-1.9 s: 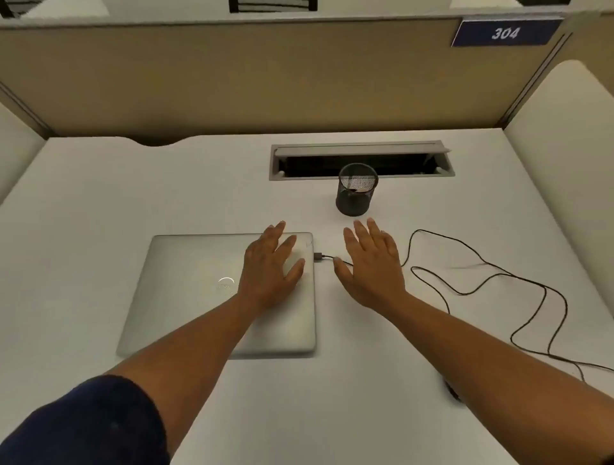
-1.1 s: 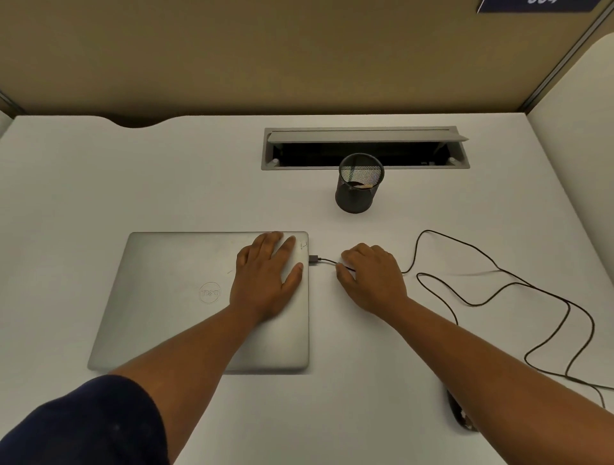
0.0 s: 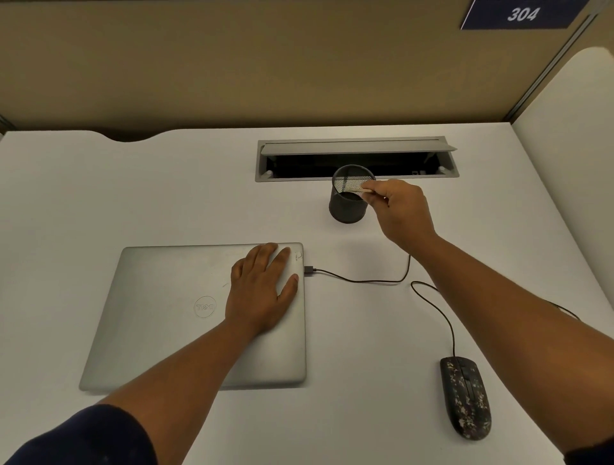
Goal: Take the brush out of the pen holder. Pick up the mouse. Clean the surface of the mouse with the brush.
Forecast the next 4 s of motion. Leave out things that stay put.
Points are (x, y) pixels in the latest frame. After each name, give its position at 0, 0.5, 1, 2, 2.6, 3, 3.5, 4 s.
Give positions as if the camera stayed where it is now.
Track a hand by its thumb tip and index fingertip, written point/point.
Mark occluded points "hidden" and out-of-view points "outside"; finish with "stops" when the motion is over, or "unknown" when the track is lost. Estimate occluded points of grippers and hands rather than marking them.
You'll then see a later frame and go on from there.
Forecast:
small wooden brush with pink bristles: (366, 191) (423, 206) (522, 320) (558, 401) (580, 417) outside outside outside
black wired computer mouse: (465, 397) (465, 397) (465, 397) (473, 402) (484, 424) outside outside outside
left hand: (291, 276)/(283, 250) (292, 278)/(284, 254) (414, 377)/(390, 317) (481, 454)/(454, 341) outside/(473, 360) outside/(529, 451) outside outside
right hand: (369, 193)/(367, 182) (452, 209)/(443, 205) (558, 331)/(551, 331) (587, 414)/(575, 406) (608, 420)/(598, 423) outside outside outside

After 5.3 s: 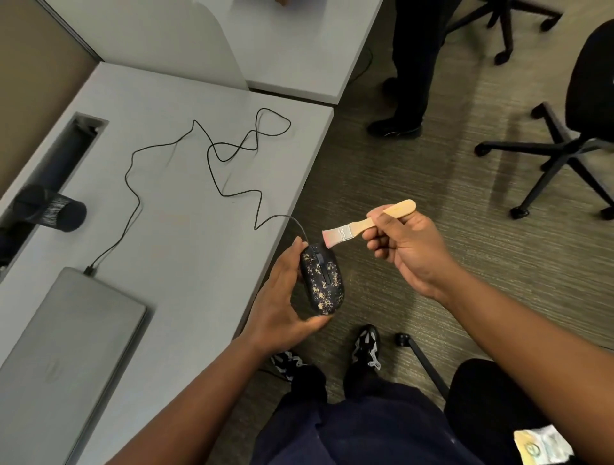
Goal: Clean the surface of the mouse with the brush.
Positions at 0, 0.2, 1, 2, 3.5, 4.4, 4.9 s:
small wooden brush with pink bristles: (369, 222) (359, 230) (359, 239) (365, 250) (310, 330) (305, 330) (309, 336)
black wired computer mouse: (322, 278) (323, 282) (313, 281) (313, 277) (254, 329) (249, 335) (258, 342)
left hand: (331, 316)/(303, 235) (332, 318)/(298, 242) (326, 316)/(289, 241) (325, 308)/(289, 237) (263, 368)/(229, 292) (265, 371)/(222, 301) (275, 375)/(229, 307)
right hand: (374, 214)/(368, 216) (364, 222)/(356, 223) (362, 236)/(354, 236) (366, 256)/(356, 247) (311, 334)/(300, 327) (311, 324)/(299, 326) (316, 336)/(305, 328)

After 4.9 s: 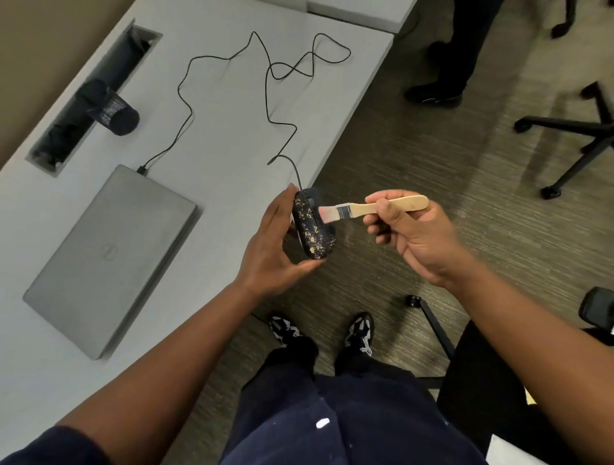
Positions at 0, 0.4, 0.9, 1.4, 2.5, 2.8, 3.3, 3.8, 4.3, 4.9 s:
small wooden brush with pink bristles: (372, 208) (382, 220) (381, 234) (391, 222) (398, 227) (388, 210) (392, 207) (400, 218) (365, 212) (362, 231)
black wired computer mouse: (314, 223) (313, 221) (314, 210) (322, 216) (329, 235) (333, 237) (338, 244) (334, 242) (335, 243) (334, 238)
left hand: (325, 258)/(292, 186) (324, 257)/(290, 185) (329, 248)/(290, 174) (335, 254)/(299, 180) (337, 276)/(308, 193) (337, 277)/(316, 194) (341, 283)/(325, 202) (341, 283)/(313, 187) (341, 279)/(306, 181) (339, 274)/(304, 177)
right hand: (380, 205)/(367, 203) (386, 214)/(376, 212) (380, 236)/(374, 234) (389, 230)/(386, 219) (393, 229)/(392, 218) (388, 215)/(383, 207) (392, 205)/(386, 204) (397, 216)/(393, 212) (363, 216)/(353, 211) (367, 237)/(350, 230)

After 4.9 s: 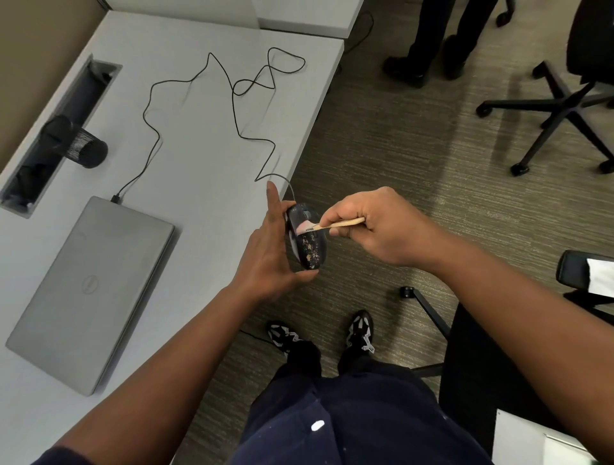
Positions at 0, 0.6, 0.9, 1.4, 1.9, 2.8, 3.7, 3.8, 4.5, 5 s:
small wooden brush with pink bristles: (331, 225) (340, 204) (332, 212) (333, 207) (338, 203) (344, 204) (340, 209) (340, 209) (354, 202) (357, 199)
black wired computer mouse: (307, 237) (308, 238) (309, 239) (314, 239) (315, 237) (319, 233) (320, 233) (321, 234) (321, 240) (319, 242)
left hand: (319, 272)/(268, 181) (319, 274)/(270, 184) (319, 273)/(273, 187) (321, 270)/(270, 188) (323, 270)/(269, 188) (327, 267)/(271, 187) (328, 271)/(280, 187) (328, 271)/(279, 187) (327, 277)/(290, 192) (327, 281)/(299, 195)
right hand: (336, 231)/(319, 226) (341, 210)/(334, 208) (329, 218)/(325, 221) (330, 209)/(323, 212) (337, 205)/(331, 209) (342, 209)/(335, 201) (336, 217)/(329, 209) (336, 218)/(330, 209) (355, 204)/(344, 205) (362, 200)/(356, 198)

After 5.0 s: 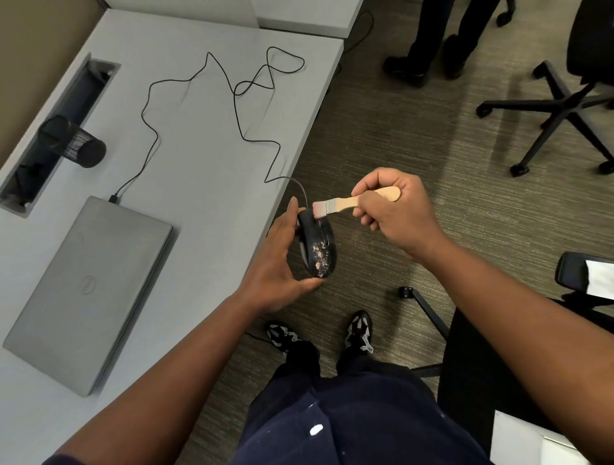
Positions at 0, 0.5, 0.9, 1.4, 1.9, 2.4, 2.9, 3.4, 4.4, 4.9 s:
small wooden brush with pink bristles: (356, 201) (353, 199) (350, 192) (352, 181) (356, 186) (348, 208) (350, 202) (360, 201) (357, 222) (353, 212)
black wired computer mouse: (318, 244) (317, 244) (320, 242) (321, 244) (321, 244) (315, 237) (314, 233) (312, 233) (305, 224) (306, 224)
left hand: (325, 283)/(297, 197) (325, 286)/(299, 200) (327, 284)/(302, 199) (328, 287)/(304, 202) (326, 286)/(304, 202) (326, 275)/(300, 198) (326, 270)/(296, 194) (324, 270)/(292, 196) (318, 260)/(285, 191) (319, 260)/(285, 188)
right hand: (361, 202)/(354, 200) (357, 198)/(352, 201) (352, 197)/(345, 190) (352, 180)/(349, 177) (359, 186)/(351, 181) (348, 210)/(339, 211) (348, 204)/(341, 206) (357, 195)/(351, 200) (362, 234)/(350, 228) (352, 224)/(344, 213)

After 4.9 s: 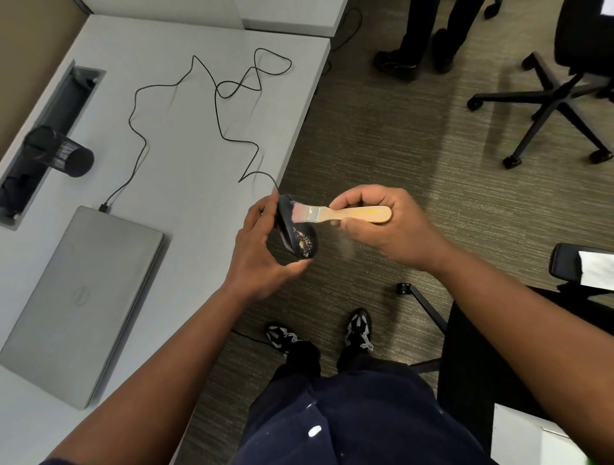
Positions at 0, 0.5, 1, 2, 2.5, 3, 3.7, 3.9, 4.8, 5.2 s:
small wooden brush with pink bristles: (342, 214) (343, 224) (351, 220) (356, 222) (337, 235) (353, 231) (342, 229) stops
left hand: (311, 263)/(274, 191) (310, 260)/(272, 192) (308, 257)/(267, 190) (306, 255)/(267, 189) (306, 254)/(270, 194) (308, 259)/(271, 198) (313, 258)/(277, 193) (314, 258)/(278, 193) (320, 266)/(283, 199) (320, 268)/(284, 198)
right hand: (341, 226)/(333, 215) (344, 233)/(335, 224) (348, 232)/(341, 221) (353, 231)/(348, 223) (344, 245)/(329, 236) (364, 240)/(345, 235) (345, 228)/(330, 226) (347, 226)/(330, 224) (338, 230)/(329, 223) (335, 233)/(327, 224)

